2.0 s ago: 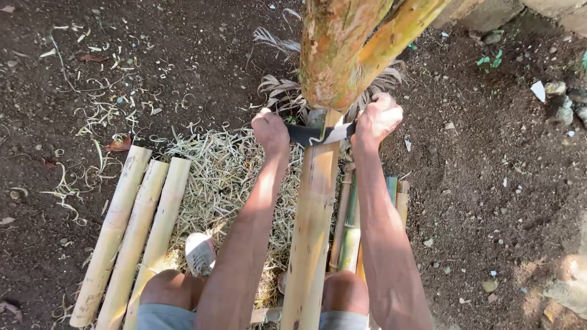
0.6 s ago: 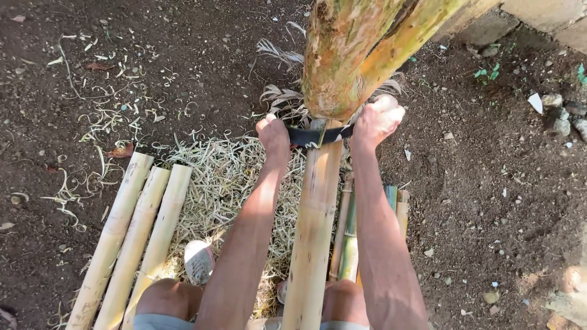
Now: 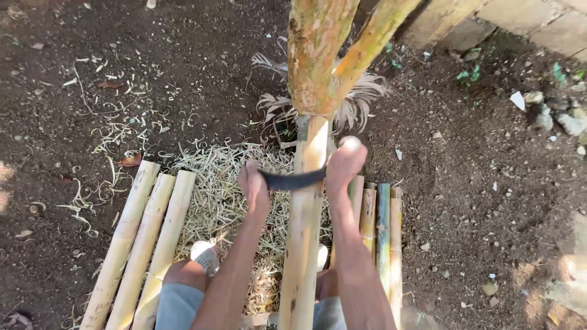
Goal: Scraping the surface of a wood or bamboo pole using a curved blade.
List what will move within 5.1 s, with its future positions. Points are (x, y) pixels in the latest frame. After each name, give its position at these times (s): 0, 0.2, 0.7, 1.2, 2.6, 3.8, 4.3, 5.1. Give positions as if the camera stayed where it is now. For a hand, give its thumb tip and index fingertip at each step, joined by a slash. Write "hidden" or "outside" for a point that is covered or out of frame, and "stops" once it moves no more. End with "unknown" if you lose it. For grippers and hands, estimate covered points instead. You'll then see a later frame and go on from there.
curved metal sickle blade: (293, 182) (294, 204) (293, 216) (290, 211) (303, 173) (292, 183) (296, 194) (305, 156)
left hand: (252, 166)/(263, 173) (272, 230)/(282, 236) (316, 281)/(304, 265) (321, 288)/(303, 269) (262, 160)/(271, 166) (291, 221)/(287, 207) (322, 252)/(305, 241) (264, 133)/(272, 146)
right hand: (347, 147)/(348, 144) (343, 172)/(336, 174) (343, 180)/(338, 182) (346, 177)/(338, 179) (355, 131)/(356, 131) (344, 145)/(341, 143) (349, 159)/(341, 163) (358, 126)/(353, 130)

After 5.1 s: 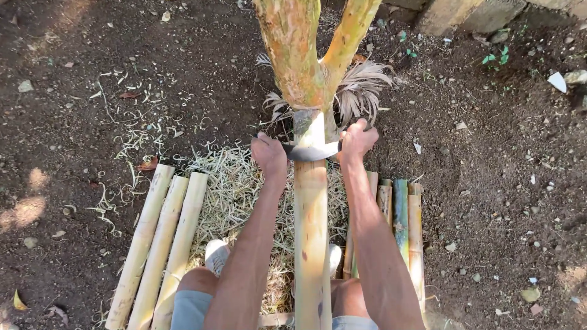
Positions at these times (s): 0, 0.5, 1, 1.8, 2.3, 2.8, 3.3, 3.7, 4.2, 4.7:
curved metal sickle blade: (307, 153) (307, 134) (305, 132) (305, 134) (303, 158) (304, 147) (303, 126) (301, 181) (305, 133) (297, 152)
left hand: (263, 132)/(273, 145) (260, 109)/(270, 123) (260, 109)/(266, 115) (262, 119)/(269, 127) (258, 145)/(266, 156) (258, 135)/(270, 145) (258, 109)/(266, 118) (265, 172)/(276, 180) (264, 125)/(268, 130) (258, 139)/(268, 147)
right hand: (363, 118)/(358, 123) (360, 100)/(355, 107) (359, 98)/(356, 102) (357, 91)/(353, 101) (351, 120)/(347, 130) (356, 100)/(349, 108) (356, 95)/(354, 104) (354, 126)/(353, 127) (360, 87)/(360, 93) (344, 112)/(355, 112)

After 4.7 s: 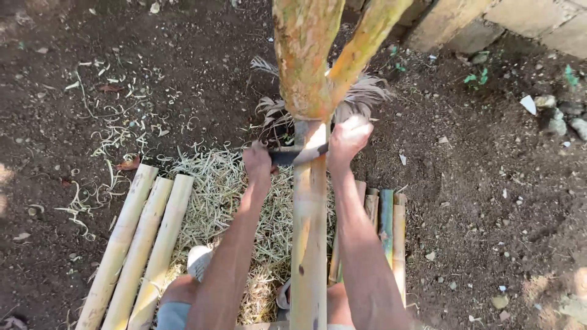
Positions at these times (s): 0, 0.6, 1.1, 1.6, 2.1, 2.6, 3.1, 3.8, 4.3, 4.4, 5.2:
curved metal sickle blade: (295, 158) (299, 197) (300, 182) (306, 154) (302, 129) (302, 165) (304, 133) (305, 154) (308, 133) (305, 146) (310, 129)
long pale bamboo pole: (309, 225) (308, 245) (307, 228) stops
left hand: (257, 143)/(267, 152) (327, 269)/(307, 253) (272, 188)/(276, 192) (263, 130)/(270, 141) (263, 115)/(265, 119) (259, 136)/(266, 145) (266, 100)/(270, 110) (260, 135)/(266, 142) (264, 113)/(272, 122) (263, 126)/(274, 137) (267, 111)/(271, 118)
right hand: (343, 122)/(354, 123) (357, 163)/(356, 166) (361, 153)/(355, 158) (362, 125)/(356, 129) (353, 104)/(348, 109) (356, 140)/(351, 146) (347, 113)/(349, 118) (361, 118)/(355, 123) (360, 107)/(355, 113) (360, 112)/(355, 117) (361, 98)/(359, 109)

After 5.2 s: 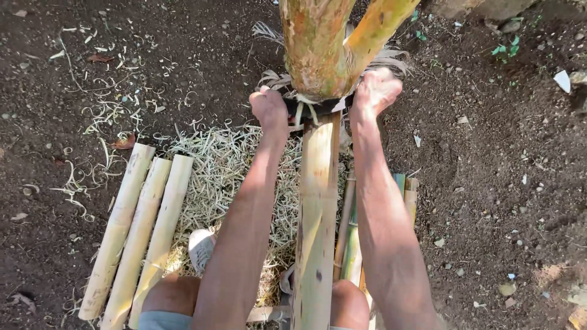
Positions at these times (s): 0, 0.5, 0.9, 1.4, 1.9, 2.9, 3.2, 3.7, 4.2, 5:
curved metal sickle blade: (316, 107) (314, 150) (315, 126) (315, 120) (316, 113) (320, 111) (313, 138) (314, 131) (308, 140) (300, 202)
long pale bamboo pole: (317, 215) (317, 215) (317, 215) (317, 215) (317, 215) (317, 215) (317, 215) (317, 215) (317, 215) (307, 245)
left hand: (268, 86)/(272, 94) (264, 118)/(270, 131) (264, 97)/(274, 108) (271, 91)/(280, 101) (268, 81)/(275, 95) (271, 74)/(276, 81) (262, 113)/(271, 120) (260, 113)/(270, 120) (256, 116)/(267, 124) (324, 290)/(307, 268)
right hand: (377, 71)/(373, 84) (376, 119)/(372, 128) (375, 91)/(371, 103) (376, 93)/(370, 100) (370, 88)/(369, 93) (377, 78)/(369, 87) (379, 92)/(370, 94) (384, 82)/(384, 89) (377, 91)/(372, 93) (387, 155)/(382, 149)

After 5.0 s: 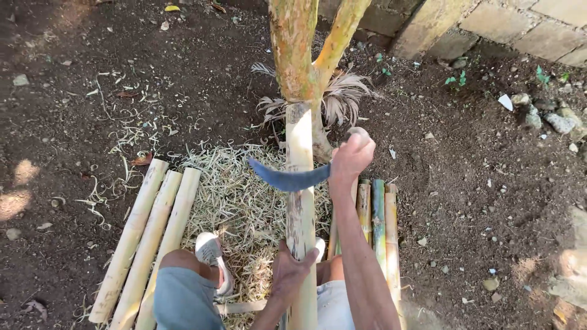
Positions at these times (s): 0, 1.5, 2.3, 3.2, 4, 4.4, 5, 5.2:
curved metal sickle blade: (293, 181) (303, 141) (303, 121) (301, 122) (303, 118) (300, 128) (301, 128) (301, 119)
long pale bamboo pole: (301, 216) (303, 203) stops
left hand: (317, 251)/(302, 240) (261, 116)/(265, 123) (265, 97)/(267, 102) (264, 104)/(264, 109) (261, 90)/(264, 99) (260, 102)/(262, 109) (261, 112)/(266, 116) (259, 99)/(263, 107)
right hand: (357, 137)/(354, 135) (350, 114)/(347, 118) (347, 100)/(345, 102) (341, 99)/(343, 102) (342, 102)/(341, 106) (339, 112)/(337, 111) (350, 95)/(344, 99) (345, 94)/(343, 98)

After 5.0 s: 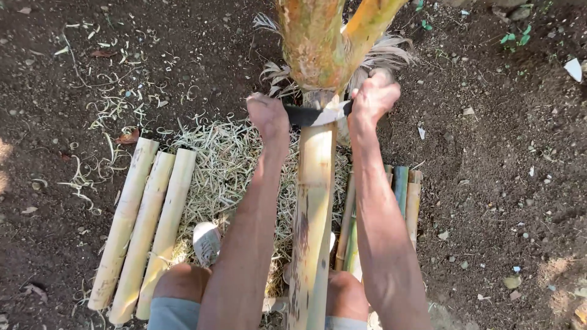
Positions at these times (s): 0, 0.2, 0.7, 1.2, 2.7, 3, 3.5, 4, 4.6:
curved metal sickle blade: (314, 116) (314, 105) (313, 156) (320, 107) (315, 164) (320, 135) (319, 109) (310, 168) (315, 109)
left hand: (262, 94)/(269, 100) (260, 77)/(265, 87) (263, 132)/(273, 142) (273, 88)/(275, 92) (269, 137)/(277, 148) (267, 99)/(275, 110) (271, 78)/(278, 87) (255, 140)/(266, 150) (267, 81)/(273, 93)
right hand: (380, 74)/(372, 79) (373, 71)/(371, 78) (379, 111)/(376, 110) (378, 68)/(379, 80) (381, 128)/(371, 131) (378, 105)/(373, 110) (365, 80)/(364, 84) (371, 124)/(370, 122) (377, 73)/(373, 78)

